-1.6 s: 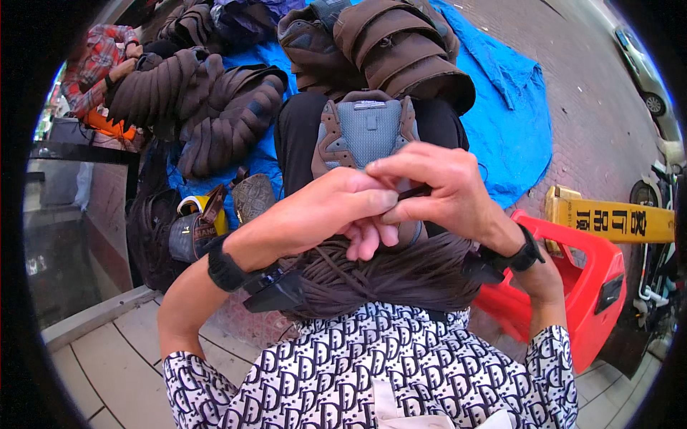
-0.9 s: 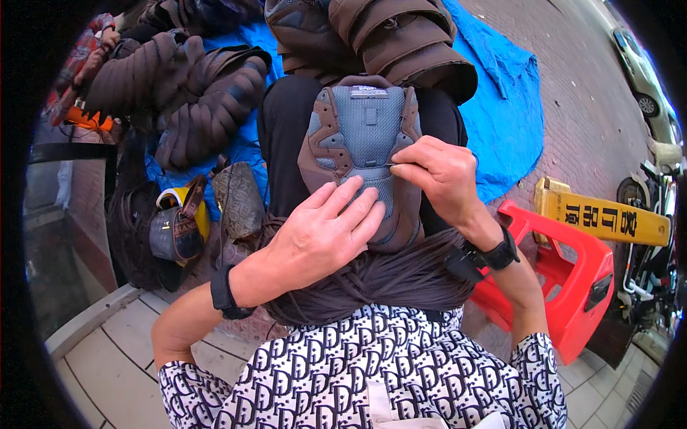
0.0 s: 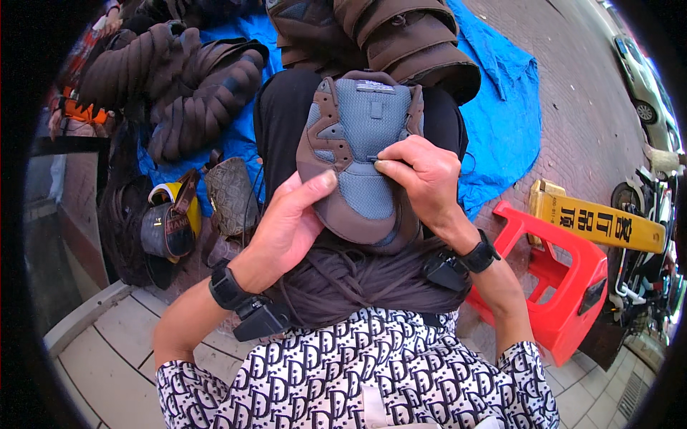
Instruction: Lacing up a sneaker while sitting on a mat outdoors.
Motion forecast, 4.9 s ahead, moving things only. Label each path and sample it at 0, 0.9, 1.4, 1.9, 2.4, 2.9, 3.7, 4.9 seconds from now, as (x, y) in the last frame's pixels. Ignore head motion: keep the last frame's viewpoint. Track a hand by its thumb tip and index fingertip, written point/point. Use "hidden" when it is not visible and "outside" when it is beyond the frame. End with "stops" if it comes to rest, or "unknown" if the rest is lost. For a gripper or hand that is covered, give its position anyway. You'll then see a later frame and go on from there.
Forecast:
left hand: (327, 169)/(342, 160) (343, 177)/(350, 152) stops

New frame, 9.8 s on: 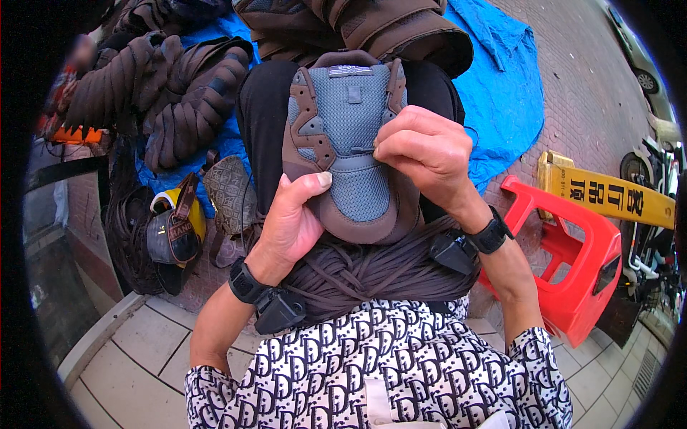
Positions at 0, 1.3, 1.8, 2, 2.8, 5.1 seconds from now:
brown and blue sneaker upper: (350, 148) (351, 147) (350, 148) (344, 148) (337, 155) (366, 220)
brown shoelace: (367, 149) (365, 149) (374, 148) (364, 150) (337, 156) hidden
right hand: (382, 152)/(386, 150) (381, 151)/(383, 147) (386, 146)/(382, 132) (378, 151)/(372, 141) (349, 152)/(332, 139) unknown

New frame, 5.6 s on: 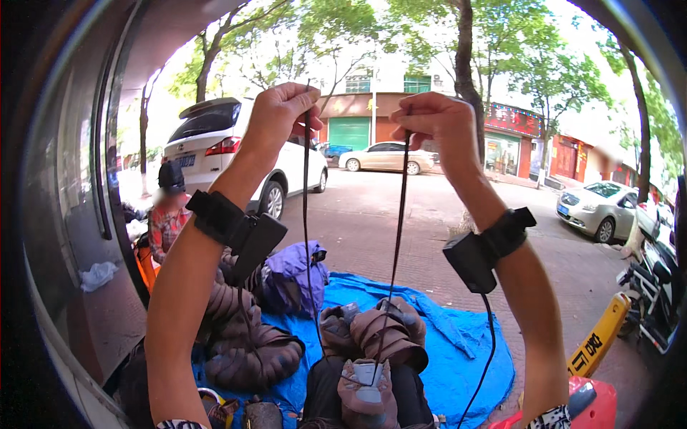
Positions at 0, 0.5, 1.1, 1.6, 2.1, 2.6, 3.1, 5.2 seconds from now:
brown and blue sneaker upper: (366, 388) (367, 386) (366, 386) (370, 386) (366, 388) (372, 407) (371, 418) (356, 421)
brown shoelace: (367, 385) (369, 383) (366, 382) (375, 381) (365, 383) (364, 390) (359, 397) (372, 394)
left hand: (318, 92)/(320, 100) (329, 93)/(333, 99) (283, 126)/(287, 129) (356, 71)/(356, 77) (166, 274)/(166, 271) (348, 386)/(348, 384) (349, 394)/(349, 391) (360, 390)/(352, 390)
right hand: (401, 113)/(399, 105) (465, 116)/(461, 108) (569, 174)/(568, 168) (420, 63)/(420, 58) (567, 250)/(563, 250) (368, 383)/(367, 381) (364, 393)/(362, 391) (370, 375)/(367, 372)

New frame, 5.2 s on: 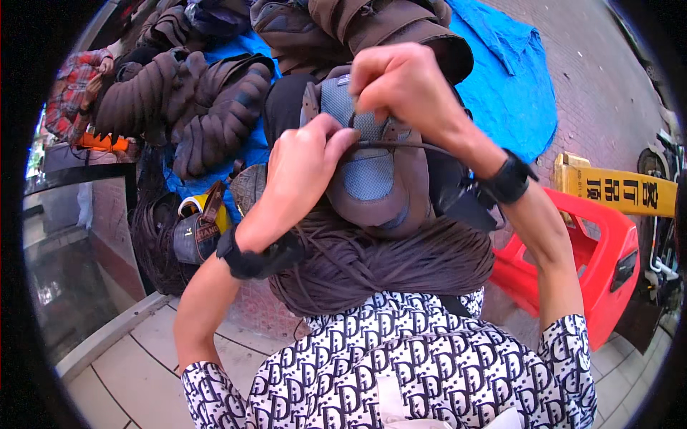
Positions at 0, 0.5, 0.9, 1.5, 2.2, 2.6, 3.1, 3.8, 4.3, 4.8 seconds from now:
brown and blue sneaker upper: (363, 152) (358, 147) (353, 144) (360, 140) (360, 137) (357, 141) (353, 145) (349, 149) (364, 151) (368, 149)
brown shoelace: (370, 145) (372, 147) (378, 146) (395, 114) (391, 131) (387, 124) (352, 152) (375, 135) (377, 130) (366, 125)
left hand: (348, 137)/(334, 137) (357, 134)/(341, 130) (371, 126)/(368, 116) (392, 119)/(394, 126) (383, 131)/(398, 121) (381, 122)/(392, 122) (386, 124)/(382, 126) (339, 109)/(347, 110) (345, 98)/(356, 98) (344, 114)/(358, 111)
right hand: (359, 108)/(352, 102) (395, 156)/(389, 144) (400, 152)/(399, 139) (404, 125)/(407, 131) (400, 137)/(404, 95) (402, 132)/(410, 121) (404, 134)/(414, 125) (390, 126)/(387, 109) (383, 111)/(354, 97) (360, 116)/(352, 118)

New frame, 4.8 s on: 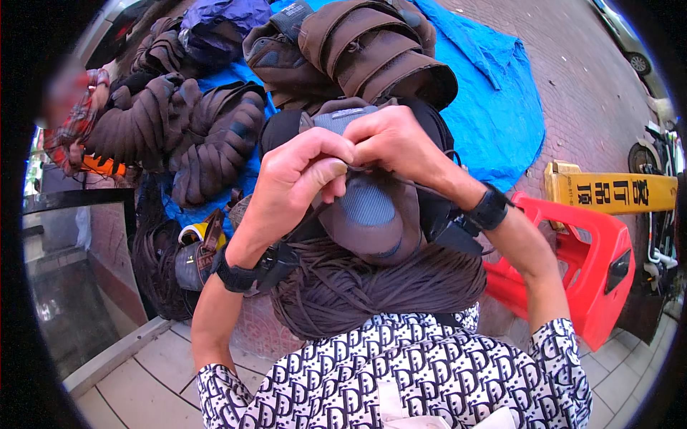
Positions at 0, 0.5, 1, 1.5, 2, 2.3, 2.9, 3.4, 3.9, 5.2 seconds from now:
brown and blue sneaker upper: (362, 180) (353, 176) (363, 179) (355, 193) (353, 191) (353, 188) (361, 192) (361, 195) (369, 180) (342, 181)
brown shoelace: (360, 169) (352, 168) (356, 172) (353, 185) (351, 190) (344, 196) (354, 191) (355, 195) (339, 184) (353, 180)
left hand: (340, 161)/(352, 158) (210, 173)/(220, 170) (97, 225)/(100, 219) (97, 242)/(98, 238) (97, 207)/(97, 200) (64, 224)/(67, 216) (87, 241)/(90, 239) (116, 193)/(116, 183) (318, 176)/(317, 170) (325, 179)/(318, 187)
right hand: (353, 160)/(346, 161) (465, 99)/(463, 102) (578, 105)/(577, 107) (592, 122)/(591, 130) (599, 113)/(594, 109) (651, 111)/(648, 101) (602, 116)/(597, 115) (570, 108)/(565, 109) (362, 178)/(356, 169) (386, 186)/(384, 178)

